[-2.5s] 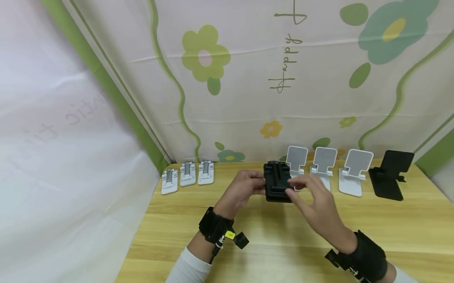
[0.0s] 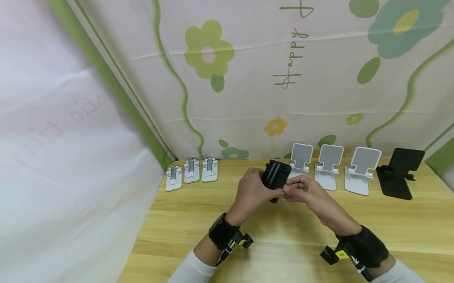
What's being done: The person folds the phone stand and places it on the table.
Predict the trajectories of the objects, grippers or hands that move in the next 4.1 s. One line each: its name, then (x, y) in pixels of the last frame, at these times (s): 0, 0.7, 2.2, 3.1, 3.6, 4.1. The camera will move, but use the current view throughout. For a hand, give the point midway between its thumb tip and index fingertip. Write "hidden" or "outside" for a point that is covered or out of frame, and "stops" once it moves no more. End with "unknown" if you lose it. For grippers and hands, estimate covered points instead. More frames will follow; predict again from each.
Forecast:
black folding phone stand: (276, 177) (234, 166) (228, 168) stops
white folding phone stand: (301, 162) (301, 162) (297, 166) (269, 177) (270, 177) (273, 174)
left hand: (273, 183) (237, 174) (246, 190) (262, 191) stops
right hand: (288, 189) (294, 189) (302, 147) (275, 157) (271, 159) (271, 166)

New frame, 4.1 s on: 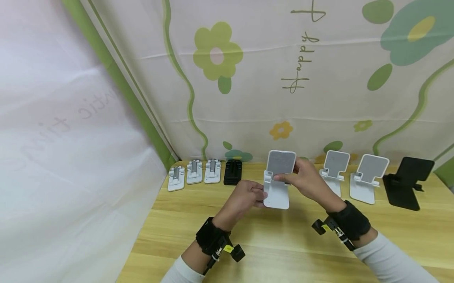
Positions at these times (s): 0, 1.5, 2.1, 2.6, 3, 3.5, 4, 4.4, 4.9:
white folding phone stand: (279, 179) (269, 172) (268, 175) (273, 178) (272, 179) (273, 182) (267, 181) (197, 194) (174, 202)
left hand: (269, 195) (265, 180) (263, 181) (264, 181) (266, 182) (267, 184) (266, 196) (198, 209) (172, 218)
right hand: (276, 170) (269, 186) (274, 175) (279, 175) (278, 176) (279, 183) (276, 185) (324, 160) (335, 155)

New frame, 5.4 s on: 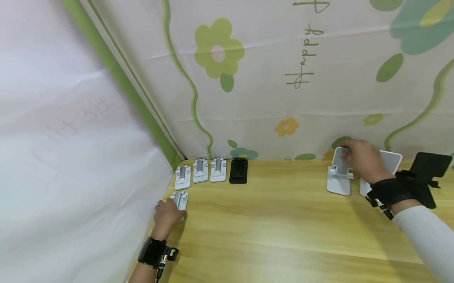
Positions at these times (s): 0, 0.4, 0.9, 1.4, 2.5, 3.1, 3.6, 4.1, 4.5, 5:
white folding phone stand: (340, 171) (332, 174) (287, 193) (282, 197) (287, 189) (281, 194) (275, 194) (270, 183) (269, 185) (275, 186)
left hand: (176, 212) (211, 189) (272, 191) (273, 198) (279, 193) (274, 192) (269, 188) (262, 179) (259, 180) (264, 180)
right hand: (346, 151) (337, 151) (297, 166) (286, 172) (285, 171) (289, 176) (276, 188) (268, 200) (285, 170) (283, 180)

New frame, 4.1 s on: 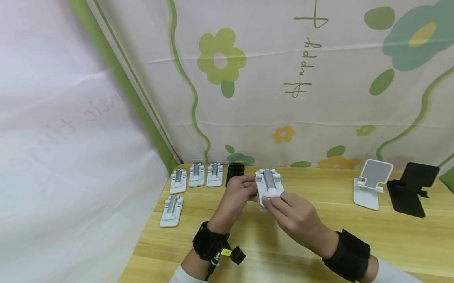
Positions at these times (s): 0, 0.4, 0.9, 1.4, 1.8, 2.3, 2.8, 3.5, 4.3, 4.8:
white folding phone stand: (269, 188) (267, 190) (273, 192) (274, 193) (272, 195) (275, 187) (261, 190) (196, 200) (196, 201) (193, 205)
white folding phone stand: (371, 184) (371, 184) (371, 184) (371, 184) (371, 184) (371, 184) (371, 184) (366, 189) (367, 185) (334, 182)
left hand: (260, 184) (256, 185) (262, 185) (266, 186) (267, 189) (279, 194) (260, 198) (197, 213) (197, 215) (229, 192)
right hand: (266, 205) (283, 176) (281, 185) (281, 187) (280, 192) (279, 191) (284, 191) (356, 168) (377, 165) (348, 164)

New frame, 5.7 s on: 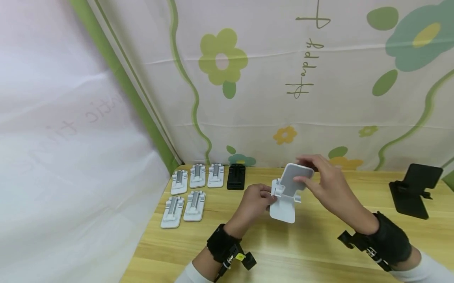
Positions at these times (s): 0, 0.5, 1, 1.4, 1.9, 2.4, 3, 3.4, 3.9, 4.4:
white folding phone stand: (288, 193) (292, 190) (295, 196) (287, 192) (279, 188) (276, 187) (281, 189) (282, 190) (283, 193) (283, 188)
left hand: (278, 197) (283, 196) (287, 198) (279, 194) (271, 188) (266, 184) (267, 185) (275, 186) (278, 190) (285, 201)
right hand: (297, 173) (292, 179) (296, 180) (298, 176) (281, 202) (283, 188) (291, 187) (292, 188) (290, 196) (290, 198)

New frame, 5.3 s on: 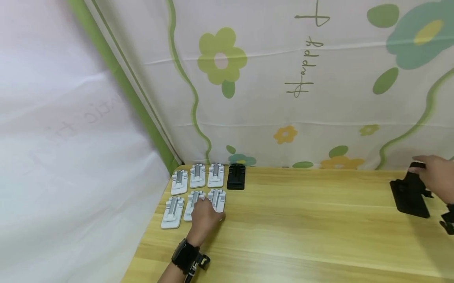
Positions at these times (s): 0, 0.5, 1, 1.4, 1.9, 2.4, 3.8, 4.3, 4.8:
black folding phone stand: (412, 189) (410, 189) (336, 187) (295, 203) (290, 197) (293, 190) (289, 193) (278, 185) (272, 184)
left hand: (218, 216) (219, 216) (256, 198) (281, 204) (277, 204) (281, 198) (276, 195) (268, 186) (263, 185)
right hand: (423, 163) (426, 166) (353, 165) (310, 180) (299, 176) (295, 178) (299, 174) (284, 202) (281, 190)

